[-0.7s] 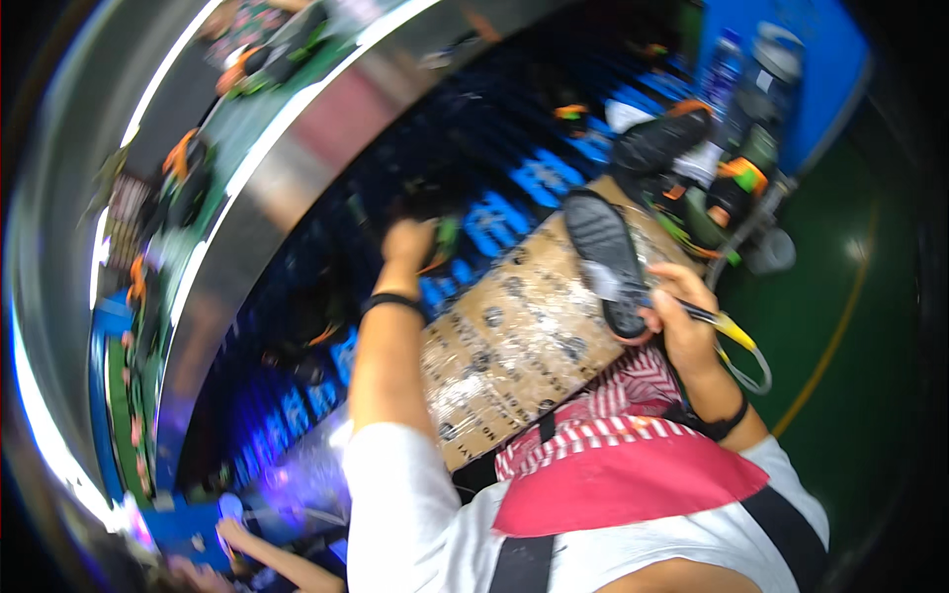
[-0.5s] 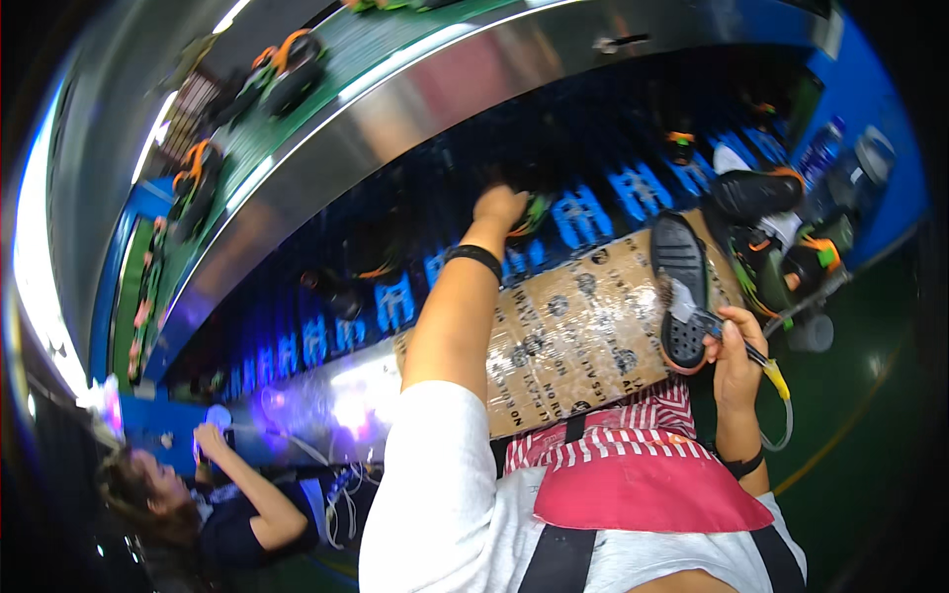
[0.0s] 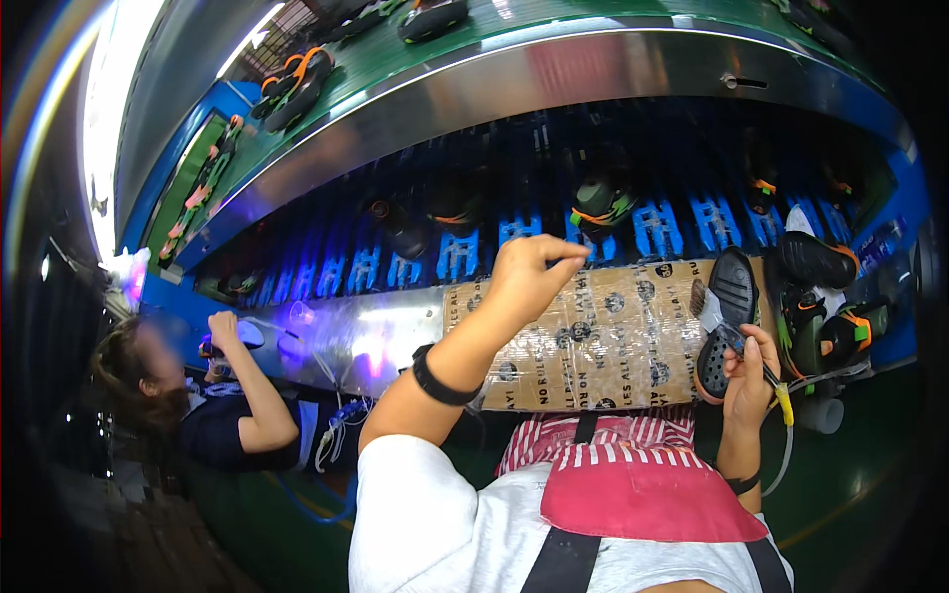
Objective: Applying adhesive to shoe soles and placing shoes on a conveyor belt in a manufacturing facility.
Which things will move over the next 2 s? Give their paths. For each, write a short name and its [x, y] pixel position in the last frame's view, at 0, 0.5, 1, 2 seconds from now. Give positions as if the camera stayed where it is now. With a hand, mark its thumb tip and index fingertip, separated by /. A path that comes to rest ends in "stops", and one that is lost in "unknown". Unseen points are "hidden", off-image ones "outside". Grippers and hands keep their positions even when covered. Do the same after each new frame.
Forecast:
left hand: [578, 262]/[579, 253] [565, 357]/[558, 353] [571, 378]/[569, 370] [582, 361]/[583, 354]
right hand: [753, 341]/[745, 328] [737, 334]/[728, 322] [721, 341]/[719, 326] [727, 326]/[722, 322]

